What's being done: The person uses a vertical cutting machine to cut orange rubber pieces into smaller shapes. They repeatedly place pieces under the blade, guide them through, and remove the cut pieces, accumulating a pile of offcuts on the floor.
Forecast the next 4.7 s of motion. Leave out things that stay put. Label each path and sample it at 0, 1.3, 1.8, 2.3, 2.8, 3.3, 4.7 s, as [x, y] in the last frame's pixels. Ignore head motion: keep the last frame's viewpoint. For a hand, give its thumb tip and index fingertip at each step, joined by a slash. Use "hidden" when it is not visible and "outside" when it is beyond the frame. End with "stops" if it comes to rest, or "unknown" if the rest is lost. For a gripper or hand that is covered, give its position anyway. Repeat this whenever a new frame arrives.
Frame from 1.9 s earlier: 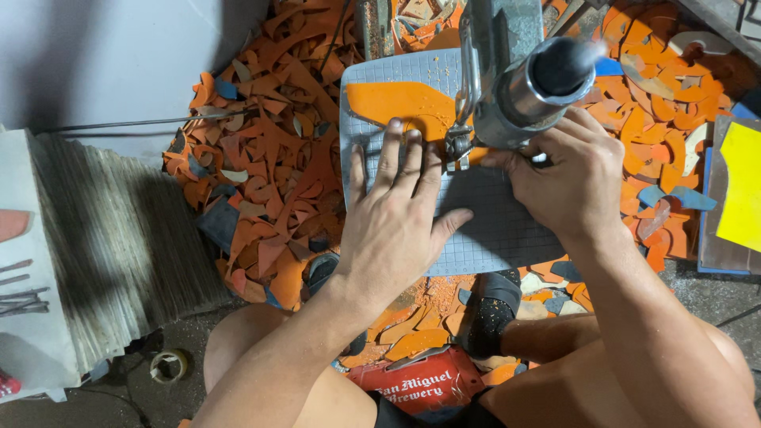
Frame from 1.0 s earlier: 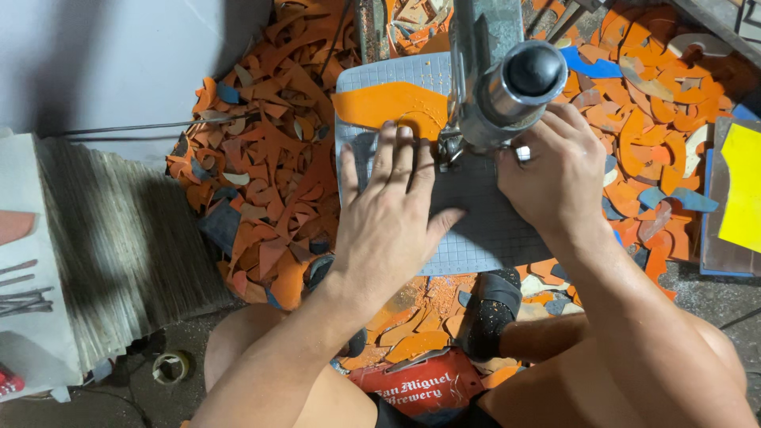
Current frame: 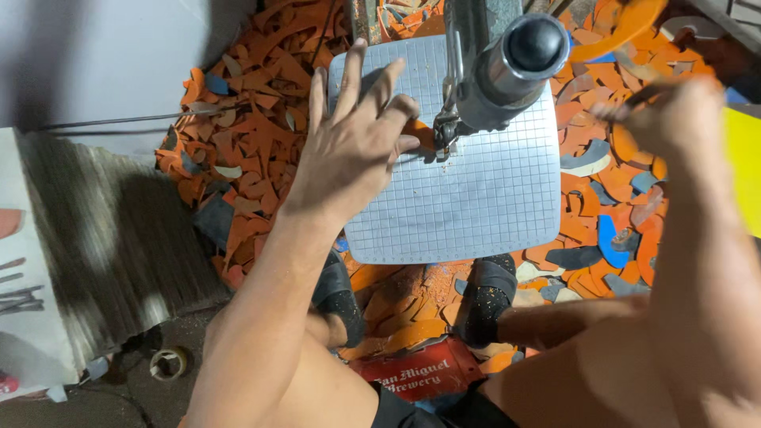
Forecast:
orange rubber piece: hidden [418, 342] [456, 209] [461, 188] [461, 181] [457, 179] [444, 172]
left hand: [408, 132]/[404, 112] [344, 134]/[326, 113] [416, 263]/[410, 209] [424, 229]/[415, 192] [417, 218]/[411, 178] [410, 203]/[408, 177] [392, 125]/[378, 100]
right hand: [602, 114]/[635, 107] [476, 329]/[440, 322] [524, 227]/[494, 211] [522, 194]/[504, 165] [519, 182]/[502, 156] [507, 194]/[501, 161] [443, 201]/[494, 177]

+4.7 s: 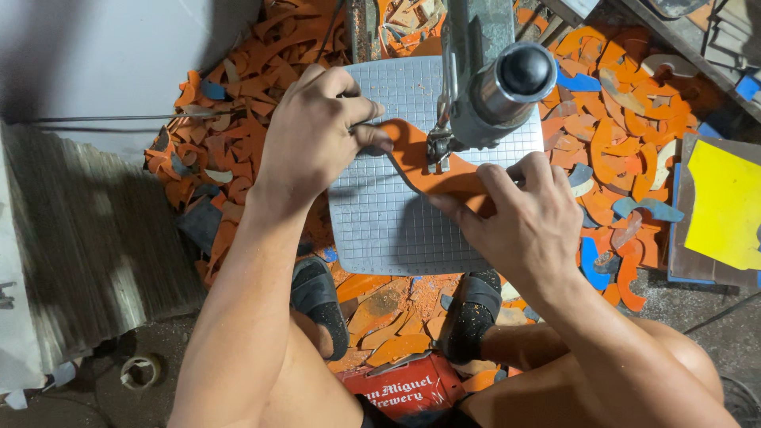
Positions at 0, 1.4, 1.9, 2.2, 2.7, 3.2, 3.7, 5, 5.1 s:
orange rubber piece: [438, 177] [446, 181] [443, 185] [441, 184] [437, 183] [435, 179] [432, 179] [427, 135] [425, 134]
left hand: [390, 131]/[377, 107] [440, 199]/[407, 147] [417, 171]/[410, 123] [413, 169]/[418, 121] [419, 157]/[426, 109] [415, 141]/[421, 84] [444, 204]/[411, 161] [428, 179]/[416, 148] [428, 178]/[417, 149]
right hand: [437, 204]/[485, 182] [474, 232]/[479, 204] [459, 231]/[460, 201] [428, 219]/[449, 200] [420, 212]/[446, 191] [435, 215]/[443, 181] [462, 201]/[458, 154] [460, 187]/[458, 145] [460, 186]/[457, 146]

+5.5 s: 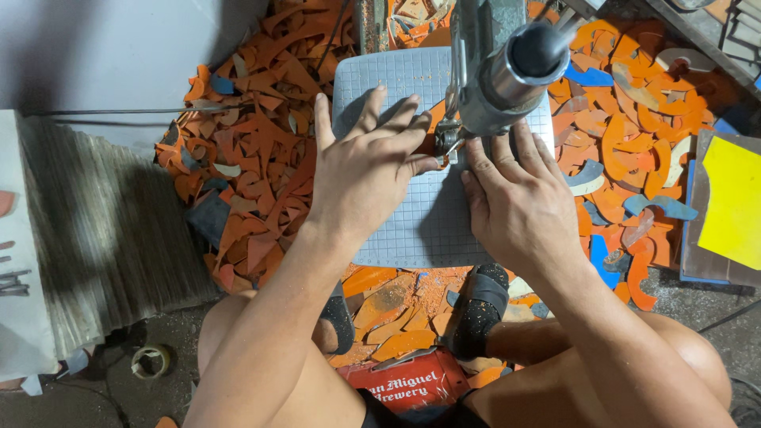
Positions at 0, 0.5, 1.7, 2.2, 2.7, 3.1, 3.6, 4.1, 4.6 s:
orange rubber piece: hidden hidden hidden hidden [475, 329] [553, 220] [445, 200] [442, 193] [445, 189]
left hand: [437, 161]/[423, 148] [428, 145]/[427, 121] [361, 111]/[353, 97] [374, 129]/[368, 101] [372, 133]/[361, 114] [367, 140]/[353, 126] [419, 227]/[412, 182] [412, 208]/[405, 175] [416, 206]/[405, 174]
right hand: [470, 175]/[472, 138] [469, 173]/[474, 141] [594, 194]/[616, 187] [423, 264]/[431, 260] [499, 337]/[504, 336] [567, 287]/[559, 282] [511, 236]/[503, 207] [491, 226]/[489, 203] [499, 213]/[489, 196]

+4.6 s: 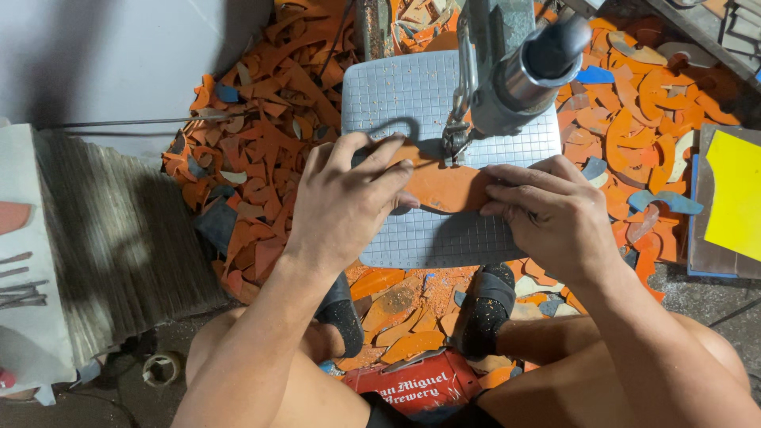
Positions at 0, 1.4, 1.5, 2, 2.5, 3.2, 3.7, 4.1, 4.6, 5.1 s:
orange rubber piece: [445, 187] [456, 178] [455, 177] [457, 176] [457, 173] [446, 177] stops
left hand: [417, 204]/[405, 173] [426, 198]/[415, 159] [428, 197]/[416, 158] [441, 200]/[427, 164] [447, 198]/[427, 163] [395, 224]/[406, 184] [393, 227]/[402, 194] [398, 228]/[403, 191] [407, 231]/[411, 189] [413, 231]/[415, 191]
right hand: [499, 209]/[489, 192] [500, 177]/[507, 166] [504, 172]/[509, 162] [511, 153]/[526, 142] [522, 133]/[527, 131] [473, 198]/[487, 164] [466, 209]/[491, 173] [465, 196]/[513, 172] [470, 188]/[513, 165] [475, 182]/[507, 134]

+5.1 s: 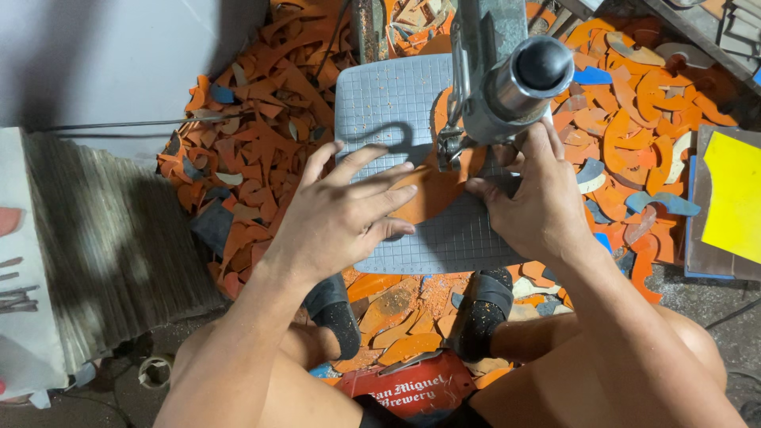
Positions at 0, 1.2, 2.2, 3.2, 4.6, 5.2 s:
orange rubber piece: [442, 184] [443, 180] [441, 177] [437, 162] [432, 153] [438, 152]
left hand: [411, 235]/[412, 195] [422, 239]/[420, 206] [419, 244]/[416, 191] [433, 236]/[422, 184] [430, 237]/[419, 175] [432, 222]/[426, 176]
right hand: [473, 186]/[506, 137] [445, 242]/[459, 196] [433, 251]/[481, 209] [465, 226]/[487, 180] [456, 236]/[462, 207] [461, 220]/[467, 206]

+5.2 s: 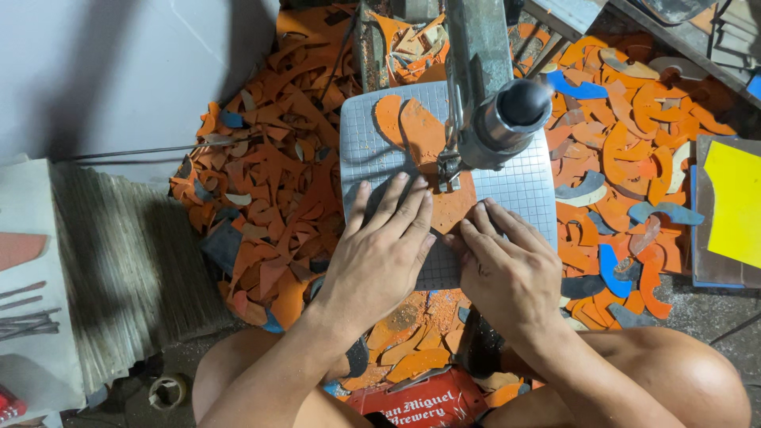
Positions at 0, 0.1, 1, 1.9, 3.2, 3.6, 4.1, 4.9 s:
orange rubber piece: [436, 170] [437, 170] [434, 164] [430, 157] [424, 152] [423, 151] stops
left hand: [432, 238]/[426, 193] [432, 238]/[426, 193] [436, 235]/[427, 191] [411, 243]/[424, 187] [423, 237]/[426, 187] [424, 230]/[424, 186] [427, 225]/[423, 185] [429, 218]/[424, 181]
right hand: [460, 235]/[465, 222] [462, 231]/[466, 220] [484, 227]/[470, 211] [485, 217]/[489, 196] [486, 199]/[492, 189] [492, 195]/[496, 193] [486, 194]/[504, 198] [493, 187]/[502, 195]

